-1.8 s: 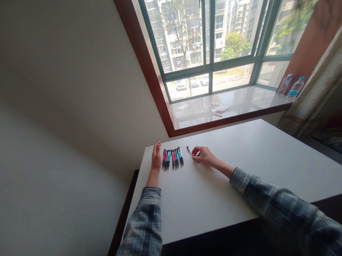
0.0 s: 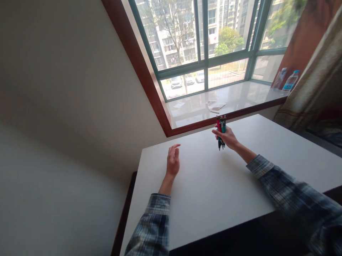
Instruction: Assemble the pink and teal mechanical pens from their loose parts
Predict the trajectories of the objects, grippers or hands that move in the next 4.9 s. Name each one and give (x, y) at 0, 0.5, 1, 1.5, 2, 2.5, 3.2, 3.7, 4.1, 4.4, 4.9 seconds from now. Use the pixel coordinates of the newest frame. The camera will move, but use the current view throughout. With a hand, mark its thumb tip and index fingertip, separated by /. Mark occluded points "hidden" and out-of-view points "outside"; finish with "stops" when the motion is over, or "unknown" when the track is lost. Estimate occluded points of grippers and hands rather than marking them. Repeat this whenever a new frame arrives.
bunch of pink and teal pens: (221, 132) (220, 132) (214, 135) (236, 131) (233, 134) (237, 132) stops
teal pen barrel: hidden hidden hidden hidden hidden hidden (189, 146) (190, 144) (189, 135) (185, 144) (189, 144)
left hand: (176, 148)/(180, 145) (183, 150)/(188, 149) (186, 151)/(189, 150) (190, 155)/(191, 153) (190, 157)/(191, 153) (189, 156)/(190, 152) (184, 139)/(185, 138) (184, 139)/(184, 137) (180, 139)/(180, 136) (176, 138)/(177, 138) (179, 138)/(181, 138)
right hand: (213, 131)/(215, 128) (209, 136)/(211, 128) (207, 140)/(209, 140) (234, 135)/(236, 130) (225, 137)/(233, 127) (228, 137)/(226, 134) (186, 140)/(185, 138) (189, 137)/(188, 134) (194, 132)/(197, 135) (186, 145)/(188, 144) (187, 139)/(186, 149)

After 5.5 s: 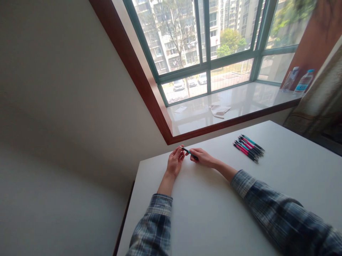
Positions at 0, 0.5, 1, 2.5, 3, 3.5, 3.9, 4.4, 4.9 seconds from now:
teal pen barrel: (191, 154) (190, 155) (192, 157) (192, 156) (196, 157) (199, 153) stops
black pen grip section: (185, 150) (185, 151) (186, 152) (187, 154) (188, 152) (194, 145) stops
small silver pen tip: hidden hidden hidden hidden hidden (181, 159) (182, 159) (185, 158) (188, 158)
left hand: (181, 148)/(182, 147) (181, 149)/(181, 148) (181, 150)/(182, 148) (183, 150)/(182, 152) (179, 149)/(178, 149) (185, 157)/(187, 157) (185, 158)/(187, 158) (188, 160)/(190, 155) (190, 161)/(192, 156)
right hand: (189, 150)/(187, 157) (188, 152)/(187, 160) (189, 153)/(188, 161) (188, 151)/(188, 159) (189, 154)/(192, 156) (193, 147)/(196, 150) (193, 147)/(195, 150) (193, 148)/(195, 151) (195, 147)/(192, 151)

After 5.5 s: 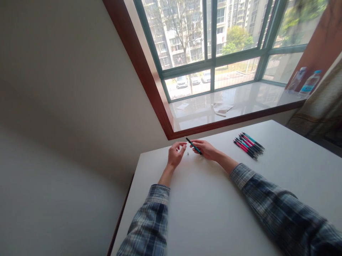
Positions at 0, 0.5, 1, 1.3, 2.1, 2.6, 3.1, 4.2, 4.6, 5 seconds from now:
left hand: (186, 145)/(187, 145) (186, 142)/(188, 139) (186, 141)/(188, 141) (186, 140)/(187, 140) (187, 143)/(186, 142) (189, 144)/(187, 145) (188, 144)/(187, 143) (190, 145)/(185, 137) (189, 143)/(189, 141) (188, 141)/(186, 142)
right hand: (192, 144)/(189, 143) (192, 146)/(190, 151) (190, 146)/(188, 152) (189, 148)/(188, 149) (190, 148)/(190, 149) (189, 149)/(190, 151) stops

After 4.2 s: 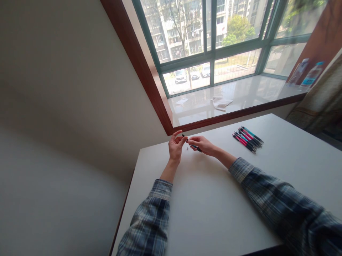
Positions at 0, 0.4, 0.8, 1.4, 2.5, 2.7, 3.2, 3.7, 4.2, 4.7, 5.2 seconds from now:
teal pen barrel: (194, 145) (194, 144) (195, 146) (196, 146) (201, 139) stops
black pen grip section: (185, 137) (187, 138) (186, 138) (183, 134) (183, 153) (185, 153) (186, 152) stops
thin pen refill: hidden hidden hidden (187, 139) (197, 129) (199, 127) (198, 128) stops
left hand: (188, 138)/(182, 131) (186, 136)/(186, 134) (185, 135)/(183, 135) (181, 132)/(180, 130) (186, 148)/(184, 149) (186, 150)/(185, 148) (188, 158)/(186, 148) stops
right hand: (188, 142)/(188, 144) (190, 139)/(189, 143) (189, 142)/(190, 144) (189, 143)/(190, 144) (198, 132)/(199, 133) stops

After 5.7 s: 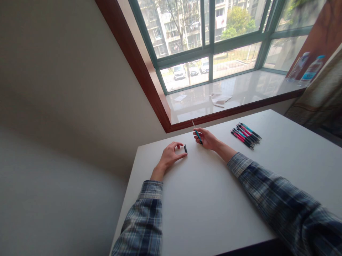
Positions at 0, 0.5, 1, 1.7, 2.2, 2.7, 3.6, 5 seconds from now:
teal pen barrel: (199, 137) (199, 137) (196, 141) (193, 142) (195, 137) (193, 139) (197, 142) (194, 144)
thin pen refill: (194, 124) (194, 125) (187, 133) (181, 140) (184, 144) (186, 144) (191, 149) (190, 152)
left hand: (187, 154)/(184, 147) (186, 153)/(184, 146) (175, 140)/(175, 137) (177, 138)/(178, 139) (176, 139)/(176, 141) (174, 137)/(175, 139) (180, 146)/(180, 146) (185, 148)/(184, 148)
right hand: (195, 130)/(196, 131) (195, 129)/(196, 131) (190, 136)/(189, 139) (186, 143)/(186, 146) (187, 139)/(188, 142) (189, 145)/(189, 144) (197, 149)/(194, 147) (191, 149)/(189, 147)

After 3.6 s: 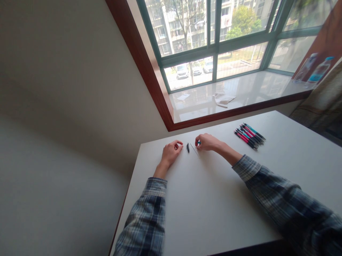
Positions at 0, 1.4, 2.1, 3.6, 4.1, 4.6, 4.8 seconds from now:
teal pen barrel: (199, 142) (196, 143) (197, 139) (194, 131) (198, 144) (194, 146) (194, 145)
left hand: (183, 145)/(183, 145) (187, 147)/(187, 148) (187, 143)/(187, 142) (184, 141)/(182, 140) (186, 142)/(184, 144) (190, 145)/(189, 147) (192, 146)/(190, 147)
right hand: (200, 149)/(197, 147) (194, 149)/(192, 147) (195, 142)/(192, 142) (195, 131)/(197, 130) (199, 148)/(199, 145) (195, 152)/(194, 150) (195, 152)/(194, 150)

